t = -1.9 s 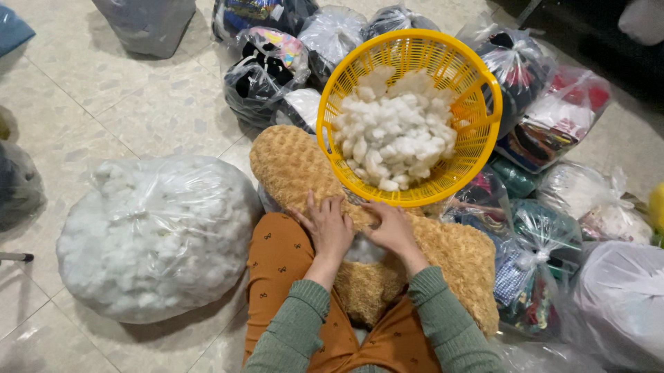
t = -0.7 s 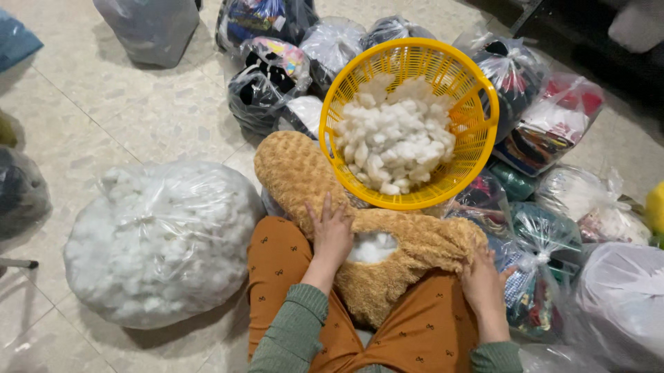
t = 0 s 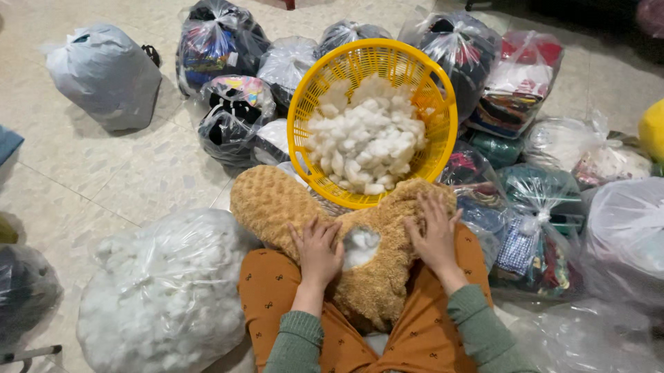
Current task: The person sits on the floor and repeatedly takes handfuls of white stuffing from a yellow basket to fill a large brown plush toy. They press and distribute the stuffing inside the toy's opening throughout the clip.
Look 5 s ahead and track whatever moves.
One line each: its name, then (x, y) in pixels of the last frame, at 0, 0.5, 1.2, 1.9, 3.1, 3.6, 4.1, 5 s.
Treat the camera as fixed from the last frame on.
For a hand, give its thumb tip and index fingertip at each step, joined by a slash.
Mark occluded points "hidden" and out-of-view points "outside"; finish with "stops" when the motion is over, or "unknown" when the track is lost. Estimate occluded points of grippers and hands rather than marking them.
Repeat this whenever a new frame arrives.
brown plush toy: (358, 236) (361, 244) (363, 250) (368, 250) (368, 251) (379, 247) (382, 235) (370, 241)
left hand: (340, 242)/(340, 225) (354, 248)/(343, 224) (356, 255)/(341, 229) (360, 262)/(350, 237) (350, 247)/(345, 228) (357, 207)/(355, 193) (382, 183)/(382, 162) (353, 167)/(356, 152)
right hand: (407, 223)/(422, 195) (388, 240)/(405, 217) (382, 247)/(387, 236) (383, 253)/(387, 241) (382, 260)/(384, 244) (392, 256)/(393, 259) (394, 260)/(398, 264) (392, 246)/(395, 249)

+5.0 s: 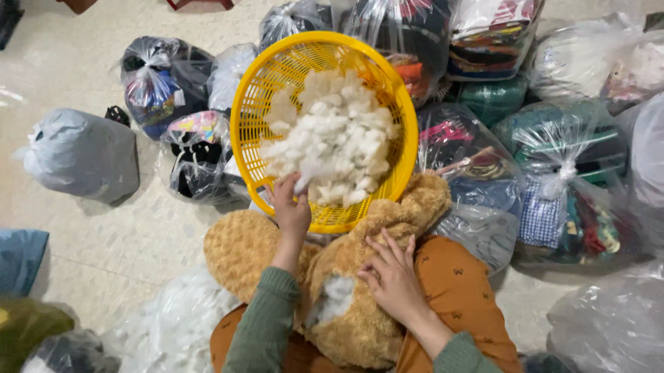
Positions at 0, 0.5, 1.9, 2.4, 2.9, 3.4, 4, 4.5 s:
handful of white stuffing: (308, 173) (337, 281) hidden hidden hidden hidden hidden hidden
left hand: (304, 189)/(299, 174) (324, 304)/(326, 287) (344, 247)/(352, 223) (339, 252)/(342, 233) (350, 266)/(348, 230) (342, 236)/(346, 226) (305, 275)/(298, 265) (318, 273)/(313, 268)
right hand: (362, 273)/(367, 274) (367, 266)/(371, 265) (361, 279)/(372, 227) (362, 284)/(370, 229) (363, 283)/(375, 227) (366, 288)/(373, 230) (349, 285)/(375, 226) (326, 265)/(345, 206)

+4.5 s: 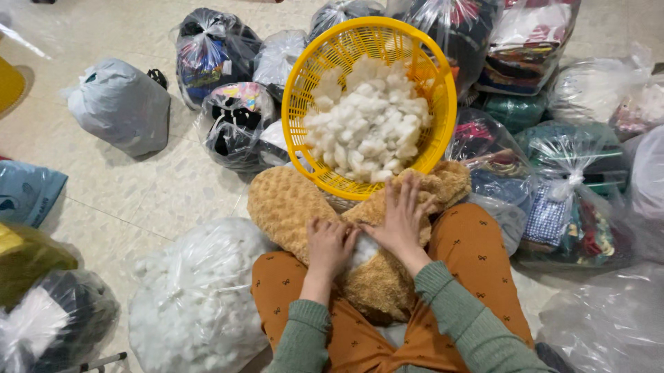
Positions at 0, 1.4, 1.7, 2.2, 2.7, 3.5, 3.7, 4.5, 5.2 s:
left hand: (356, 230)/(350, 226) (357, 218)/(350, 208) (369, 218)/(358, 198) (347, 221)/(346, 211) (353, 216)/(352, 212) (353, 240)/(358, 206) (348, 232)/(351, 199) (352, 236)/(359, 210) (354, 237)/(364, 217)
right hand: (360, 228)/(390, 175) (395, 210)/(407, 164) (385, 214)/(421, 170) (381, 216)/(419, 176) (388, 217)/(420, 178) (391, 201)/(383, 188) (373, 229)/(375, 191) (404, 208)/(414, 163) (413, 211)/(399, 167)

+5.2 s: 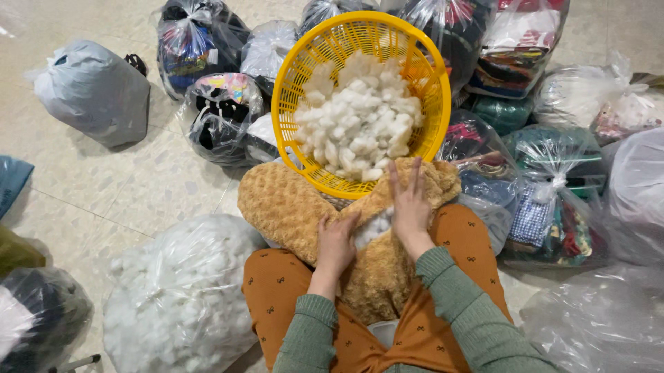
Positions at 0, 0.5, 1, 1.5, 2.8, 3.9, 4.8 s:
left hand: (349, 233)/(359, 213) (369, 227)/(361, 198) (384, 191)/(407, 157) (375, 202)/(384, 164) (352, 213)/(342, 189) (346, 245)/(344, 197) (341, 215)/(337, 203)
right hand: (408, 207)/(395, 162) (388, 217)/(417, 169) (391, 221)/(428, 173) (386, 217)/(438, 177) (391, 212)/(416, 178) (385, 239)/(388, 194) (383, 199)/(383, 184)

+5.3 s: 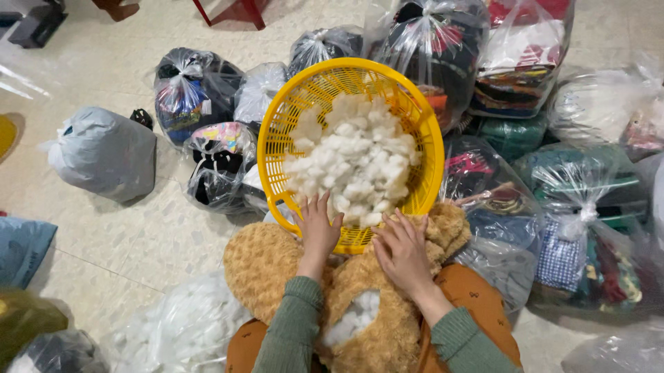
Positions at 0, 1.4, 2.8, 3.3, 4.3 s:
brown plush toy: (353, 285) (351, 285) (349, 299) (348, 292) (353, 290)
handful of white stuffing: hidden (321, 173) (354, 295) (358, 288) (365, 286)
left hand: (341, 217)/(326, 192) (315, 195)/(311, 176) (357, 310)/(342, 284) (335, 287)/(329, 261) (354, 251)/(353, 216)
right hand: (375, 242)/(374, 231) (377, 235)/(378, 223) (359, 294)/(369, 288) (366, 292)/(375, 237) (370, 287)/(387, 234)

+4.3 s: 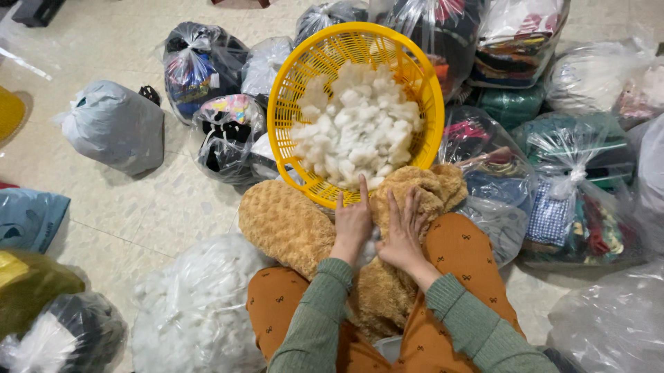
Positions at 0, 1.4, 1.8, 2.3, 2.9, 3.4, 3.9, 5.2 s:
left hand: (361, 210)/(360, 175) (363, 217)/(368, 193) (361, 260)/(361, 204) (371, 221)/(376, 185) (375, 237)/(376, 198) (370, 218)/(376, 191) (362, 226)/(376, 191) (385, 211)/(395, 179)
right hand: (377, 240)/(392, 188) (373, 248)/(390, 191) (391, 233)/(392, 189) (377, 248)/(389, 192) (386, 235)/(400, 186) (393, 232)/(403, 187) (392, 231)/(408, 183) (382, 240)/(409, 190)

